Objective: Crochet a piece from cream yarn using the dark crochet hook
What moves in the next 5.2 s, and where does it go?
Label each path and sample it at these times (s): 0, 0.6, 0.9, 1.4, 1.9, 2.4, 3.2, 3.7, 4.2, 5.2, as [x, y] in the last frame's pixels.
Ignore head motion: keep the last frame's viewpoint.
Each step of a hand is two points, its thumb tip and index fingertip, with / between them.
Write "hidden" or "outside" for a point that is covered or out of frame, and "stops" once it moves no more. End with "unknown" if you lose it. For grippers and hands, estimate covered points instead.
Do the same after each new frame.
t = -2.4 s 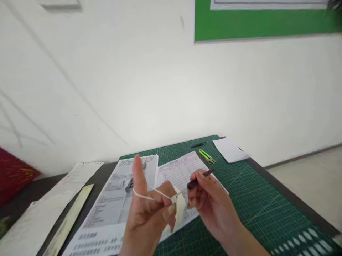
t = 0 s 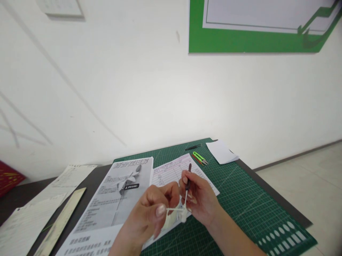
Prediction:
dark-handled crochet hook: [188, 183] [194, 177] [193, 177] [193, 177] [196, 182] [190, 182] [186, 187] [189, 190] [191, 193] [191, 192]
small cream crochet piece: [182, 212] [175, 194] [179, 189] [180, 193] [178, 191] [173, 195] [166, 197] [159, 199] [157, 198] [155, 199]
left hand: [166, 202]/[158, 233] [179, 200]/[184, 175] [178, 197]/[180, 170] [176, 191]/[174, 168] [170, 197]/[168, 172] [166, 199]/[160, 186] [159, 196]/[167, 198] [160, 202]/[164, 201] [157, 198]/[162, 195] [156, 197]/[161, 196]
right hand: [185, 172]/[185, 182] [194, 165]/[191, 175] [195, 165]/[192, 176] [195, 167]/[193, 177] [201, 174]/[197, 180] [193, 172]/[189, 181] [188, 176]/[185, 187] [192, 181]/[190, 192] [195, 183]/[193, 194] [194, 183]/[195, 195]

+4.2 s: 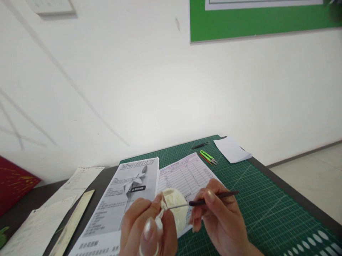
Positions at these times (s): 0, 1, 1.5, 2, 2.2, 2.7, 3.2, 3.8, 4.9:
dark-handled crochet hook: [202, 202] [202, 201] [207, 198] [201, 199] [198, 192] [203, 193] [203, 219] [199, 227] [203, 192]
small cream crochet piece: [163, 208] [161, 208] [165, 206] [183, 198] [182, 197] [184, 193] [175, 201] [178, 209] [181, 203]
left hand: [163, 206]/[168, 207] [162, 205]/[166, 207] [163, 202]/[149, 191] [180, 191]/[156, 168] [184, 195]/[159, 174] [175, 196]/[166, 172] [169, 186]/[172, 174] [175, 195]/[175, 177] [178, 191]/[177, 166]
right hand: [206, 189]/[204, 203] [205, 190]/[206, 205] [211, 191]/[207, 200] [198, 202]/[188, 194] [191, 202]/[188, 187] [190, 189]/[183, 193] [190, 216]/[176, 213] [191, 219]/[180, 220] [184, 199]/[182, 195]

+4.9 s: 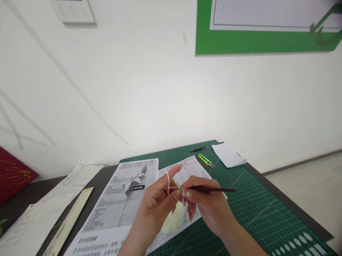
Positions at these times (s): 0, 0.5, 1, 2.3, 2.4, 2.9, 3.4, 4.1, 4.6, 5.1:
dark-handled crochet hook: [202, 188] [197, 186] [202, 190] [197, 184] [194, 183] [185, 176] [195, 196] [194, 189] [194, 186] [199, 183]
small cream crochet piece: [182, 197] [177, 198] [179, 195] [179, 194] [180, 195] [178, 202] [176, 204] [181, 198] [180, 197] [180, 194]
left hand: [180, 186]/[179, 165] [176, 192]/[170, 163] [182, 190]/[178, 163] [173, 188]/[161, 161] [173, 188]/[160, 161] [173, 199]/[168, 161] [173, 202]/[162, 161] [175, 195]/[162, 163] [173, 198]/[161, 161] [174, 200]/[162, 166]
right hand: [185, 194]/[183, 190] [179, 193]/[177, 190] [182, 193]/[177, 190] [185, 190]/[184, 169] [185, 189]/[182, 171] [184, 198]/[174, 178] [179, 208]/[172, 182] [195, 188]/[193, 186] [195, 183]/[192, 182] [197, 182]/[196, 179]

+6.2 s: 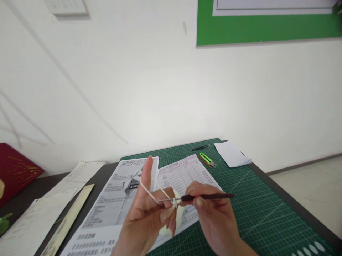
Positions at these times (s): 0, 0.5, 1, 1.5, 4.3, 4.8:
dark-handled crochet hook: [197, 198] [192, 216] [191, 206] [193, 206] [192, 224] [219, 219]
small cream crochet piece: [175, 204] [177, 207] [166, 219] [165, 232] [169, 203] [168, 207]
left hand: [167, 205]/[144, 158] [169, 208]/[155, 160] [157, 222]/[152, 162] [155, 236]/[161, 168] [162, 202]/[144, 158] [161, 205]/[152, 157]
right hand: [196, 201]/[193, 196] [191, 225]/[185, 219] [197, 211]/[193, 205] [202, 201]/[194, 204] [188, 235]/[180, 229] [207, 220]/[197, 216]

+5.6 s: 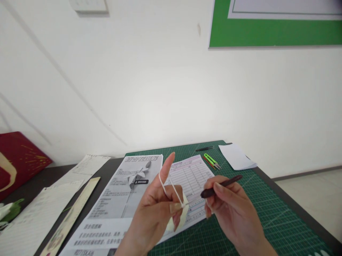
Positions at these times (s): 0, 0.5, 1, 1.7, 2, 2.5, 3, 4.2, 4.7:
dark-handled crochet hook: [212, 191] [204, 187] [210, 192] [206, 199] [209, 195] [211, 195] stops
small cream crochet piece: [185, 210] [184, 200] [183, 190] [179, 198] [175, 199] [175, 203] [175, 209] [177, 213] [180, 208]
left hand: [179, 204]/[169, 156] [183, 195]/[166, 156] [180, 185]/[156, 159] [174, 204]/[174, 156] [169, 207]/[167, 156] [169, 212]/[171, 156] [168, 216]/[175, 157] [167, 223]/[175, 159] [181, 214]/[174, 166]
right hand: [215, 184]/[210, 188] [206, 183]/[202, 183] [198, 193]/[201, 185] [203, 205]/[205, 196] [210, 200]/[210, 193] [213, 201]/[213, 193] [213, 201]/[215, 198] [218, 203]/[218, 198] [215, 201]/[214, 196]

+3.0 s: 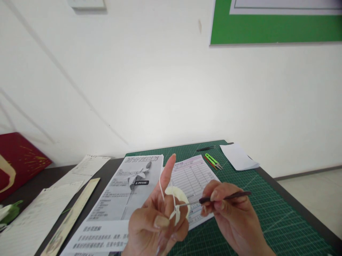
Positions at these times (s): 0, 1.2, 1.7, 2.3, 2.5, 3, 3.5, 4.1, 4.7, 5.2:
dark-handled crochet hook: [214, 200] [216, 201] [214, 201] [208, 196] [207, 195] [207, 193] [208, 194] [208, 190] [213, 192] [218, 201]
small cream crochet piece: [176, 213] [177, 218] [181, 213] [181, 207] [180, 206] [184, 206] [188, 208] [187, 201] [192, 200] [193, 197]
left hand: [168, 221]/[175, 158] [167, 229]/[175, 160] [182, 219]/[174, 168] [183, 214]/[187, 184] [182, 212]/[188, 185] [179, 209]/[184, 180] [178, 214]/[178, 174] [181, 207]/[172, 173] [186, 195]/[160, 158] [186, 190]/[152, 162]
right hand: [216, 204]/[217, 201] [221, 207]/[221, 201] [218, 204]/[217, 199] [212, 194]/[209, 190] [211, 192]/[207, 190] [211, 191]/[208, 188] [212, 191]/[211, 188] [212, 187]/[210, 186] [211, 192]/[211, 190] [207, 201]/[210, 194]

